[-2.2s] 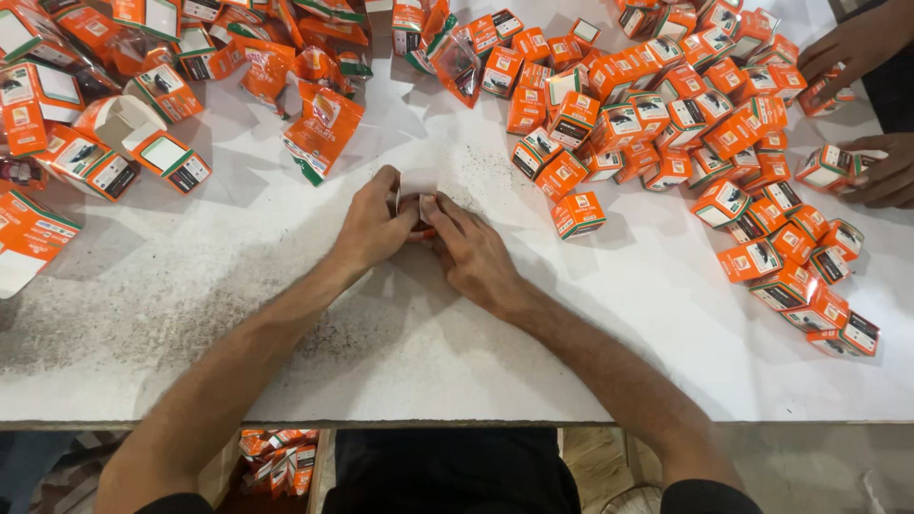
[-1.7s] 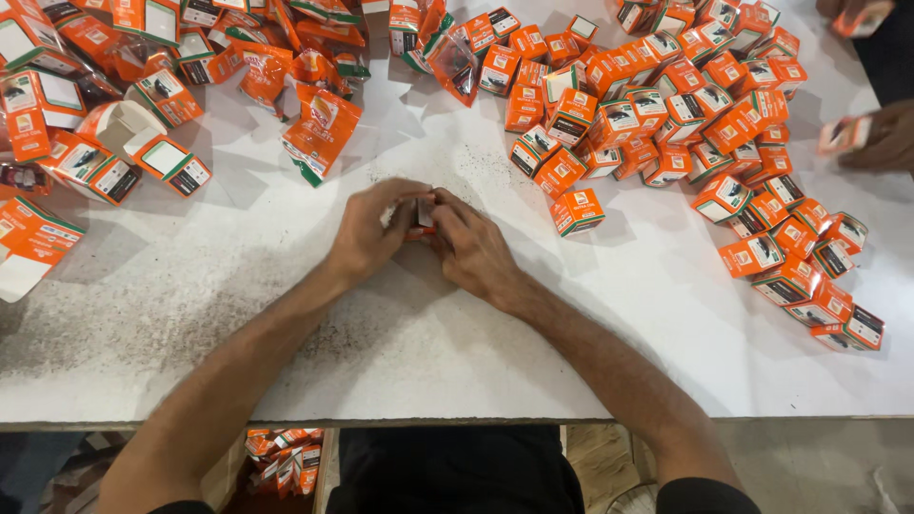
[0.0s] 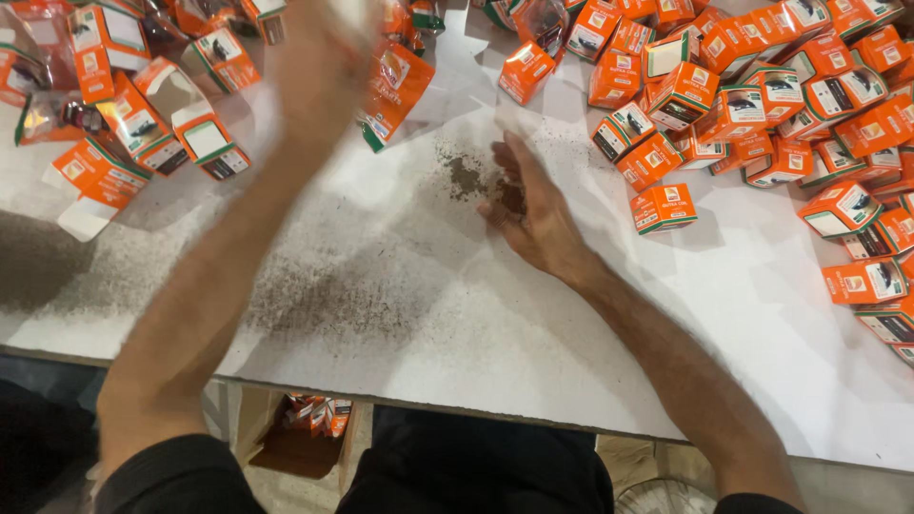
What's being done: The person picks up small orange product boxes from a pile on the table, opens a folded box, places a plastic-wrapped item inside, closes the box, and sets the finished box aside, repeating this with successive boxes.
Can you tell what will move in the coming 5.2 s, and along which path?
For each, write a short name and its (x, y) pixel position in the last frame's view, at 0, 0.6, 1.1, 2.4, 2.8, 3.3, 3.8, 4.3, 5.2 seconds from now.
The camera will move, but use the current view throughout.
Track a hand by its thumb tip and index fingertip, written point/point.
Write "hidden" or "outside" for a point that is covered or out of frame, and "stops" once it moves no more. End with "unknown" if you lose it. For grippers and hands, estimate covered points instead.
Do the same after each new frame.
small orange product box: hidden (489, 180) (501, 200) (477, 185) (485, 189) (493, 189) (488, 191) (484, 191) (526, 150)
orange plastic-wrapped item: (393, 90) (398, 83) (489, 193) (480, 183) hidden hidden hidden hidden hidden
right hand: (484, 212)/(511, 142) (486, 206)/(496, 162) (487, 217)/(492, 169) (496, 210)/(488, 178) (489, 213)/(492, 186) (491, 212)/(504, 178) (490, 215)/(491, 162) (485, 220)/(492, 162) (515, 182)/(532, 131)

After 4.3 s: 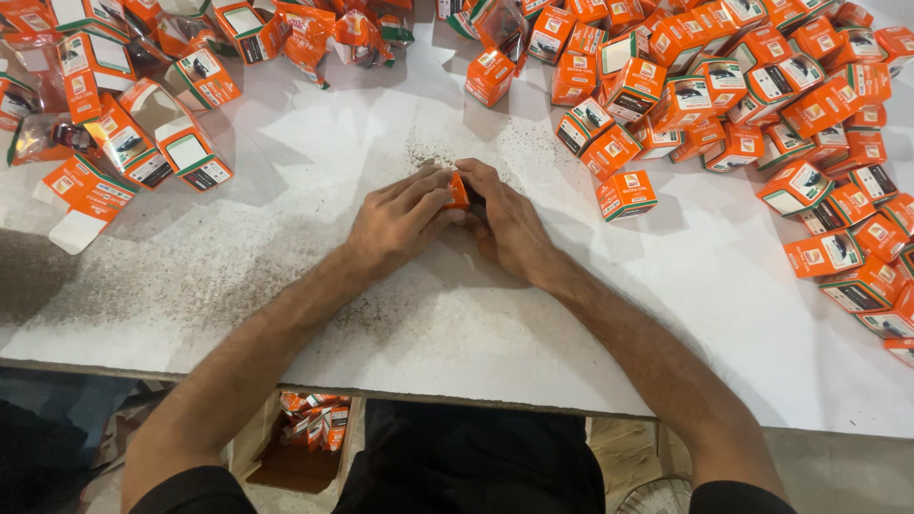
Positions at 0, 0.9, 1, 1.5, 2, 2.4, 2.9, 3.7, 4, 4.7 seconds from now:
small orange product box: (460, 191) (492, 152) (552, 91) (523, 83) stops
small orange product box: (156, 110) (156, 110) (156, 110) (479, 180) (472, 192) (480, 192) (483, 203) (473, 183) (471, 186) (482, 186)
small orange product box: (196, 158) (196, 158) (206, 159) (284, 160) (351, 180) stops
orange plastic-wrapped item: (360, 37) (360, 37) (360, 37) (360, 37) (406, 95) (426, 140) (473, 195) (469, 170) (466, 180) hidden
left hand: (450, 210)/(445, 193) (382, 198)/(375, 165) (297, 168)/(247, 130) (464, 223)/(484, 168) (407, 127)/(409, 88) (420, 139)/(422, 82) (472, 201)/(473, 185) (466, 166)/(458, 144) (453, 170)/(471, 168) (474, 212)/(483, 172)
right hand: (463, 220)/(465, 163) (490, 183)/(501, 132) (503, 150)/(566, 91) (460, 214)/(476, 145) (460, 215)/(481, 158) (465, 221)/(477, 176) (470, 219)/(480, 181) (471, 227)/(492, 155) (479, 214)/(479, 160) (487, 210)/(500, 164)

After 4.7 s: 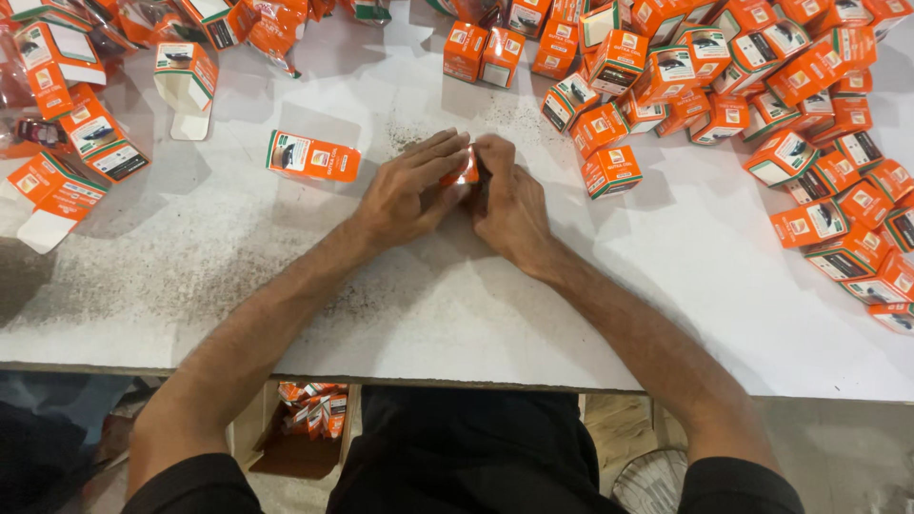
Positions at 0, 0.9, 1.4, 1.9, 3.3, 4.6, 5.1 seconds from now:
small orange product box: (466, 167) (491, 134) hidden hidden hidden hidden hidden
small orange product box: (314, 157) (314, 157) (454, 147) (453, 150) (435, 170) (433, 174) (442, 177)
orange plastic-wrapped item: outside outside (466, 7) (457, 16) (440, 165) hidden hidden
left hand: (459, 194)/(466, 152) (411, 213)/(428, 165) (442, 82)/(452, 65) (470, 40)/(479, 3) (445, 164)/(443, 149) (436, 201)/(443, 169) (439, 190)/(444, 173)
right hand: (473, 192)/(484, 144) (496, 156)/(505, 102) (456, 189)/(474, 119) (456, 195)/(462, 136) (444, 205)/(449, 160) (460, 203)/(476, 163) (455, 198)/(472, 158)

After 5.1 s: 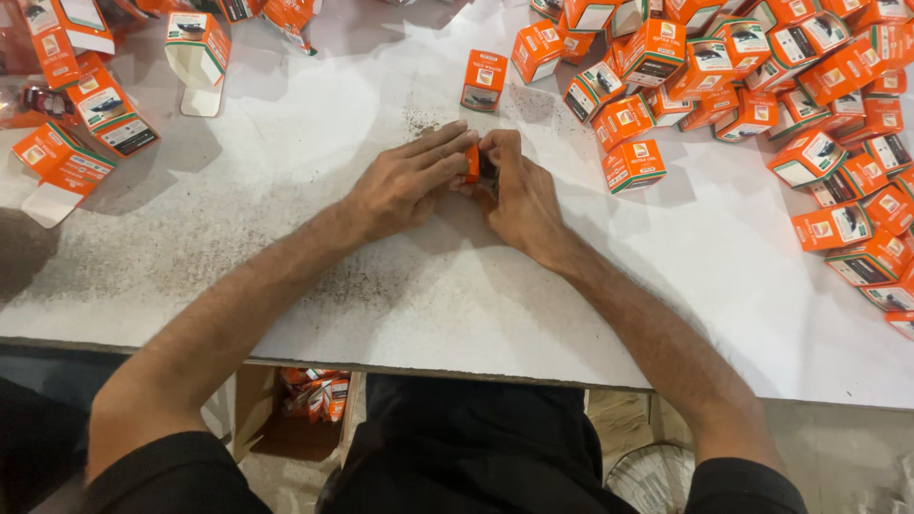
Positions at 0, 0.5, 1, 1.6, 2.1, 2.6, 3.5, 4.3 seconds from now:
small orange product box: (111, 111) (111, 111) (111, 111) (311, 90) (467, 155) (482, 173) (456, 165) (466, 166)
orange plastic-wrapped item: (290, 17) (290, 17) (290, 17) (290, 17) (320, 3) (461, 163) (452, 158) hidden
left hand: (453, 178)/(460, 160) (450, 187)/(456, 170) (426, 181)/(430, 145) (292, 116)/(287, 91) (326, 24)/outside (452, 181)/(463, 159) (452, 150)/(445, 147) (454, 184)/(463, 150)
right hand: (469, 187)/(489, 146) (467, 188)/(483, 150) (478, 181)/(488, 168) (450, 196)/(464, 126) (457, 183)/(472, 127) (465, 197)/(469, 155) (469, 193)/(470, 141) (472, 195)/(487, 149)

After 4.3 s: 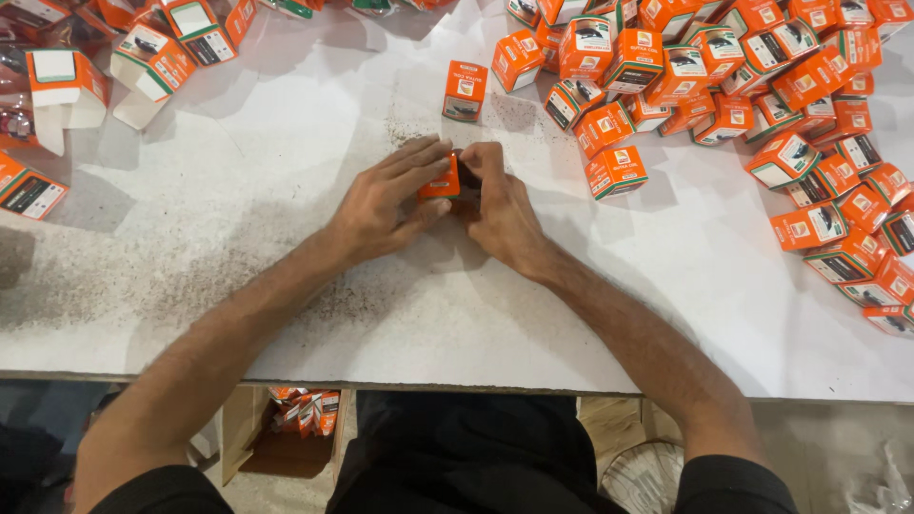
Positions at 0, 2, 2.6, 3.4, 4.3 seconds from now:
small orange product box: (199, 29) (433, 171) (443, 177) (420, 170) (430, 173)
orange plastic-wrapped item: hidden (401, 43) (418, 158) (415, 165) hidden
left hand: (436, 195)/(444, 161) (406, 60)/(398, 6) (430, 185)/(429, 167) (420, 162)/(413, 155) (422, 188)/(425, 169)
right hand: (455, 204)/(468, 159) (429, 207)/(435, 159) (433, 197)/(429, 152) (437, 202)/(429, 153) (435, 198)/(454, 161)

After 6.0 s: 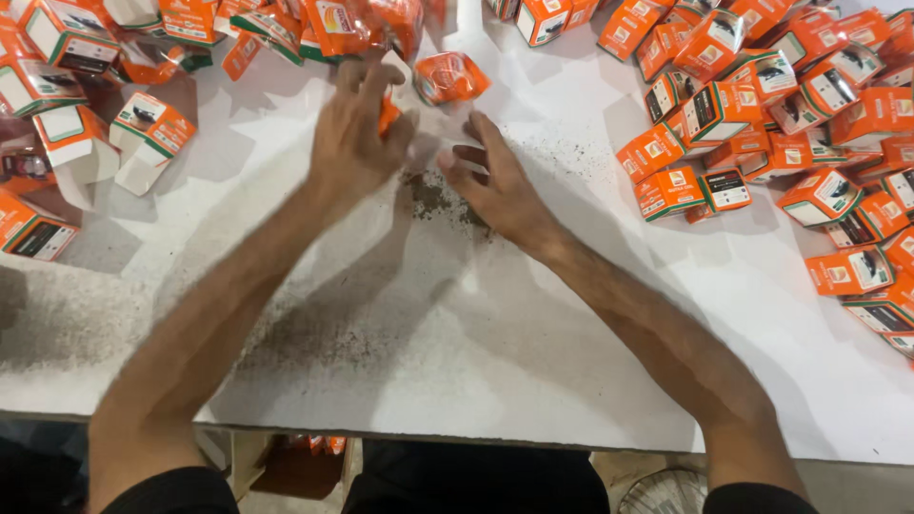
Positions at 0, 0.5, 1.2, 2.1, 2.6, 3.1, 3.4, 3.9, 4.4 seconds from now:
small orange product box: (396, 97) (468, 210) (473, 219) (457, 198) (451, 206) (463, 202) (465, 203) (496, 158) hidden
small orange product box: hidden hidden hidden hidden (160, 111) (160, 111) (160, 111) (160, 111) (263, 112)
orange plastic-wrapped item: (450, 77) (466, 90) (454, 205) (455, 192) hidden hidden hidden hidden hidden
left hand: (408, 111)/(397, 72) (470, 115)/(480, 69) (435, 234)/(451, 210) (451, 179)/(447, 173) (454, 178)/(458, 174) (454, 221)/(456, 197) (450, 230)/(454, 212) (426, 231)/(443, 199) (303, 140)/(289, 121)
right hand: (448, 159)/(471, 116) (467, 237)/(466, 186) (454, 242)/(459, 192) (460, 227)/(473, 175) (461, 231)/(463, 196) (464, 225)/(485, 188) (467, 228)/(485, 187) (488, 197)/(498, 141) (450, 229)/(456, 164)

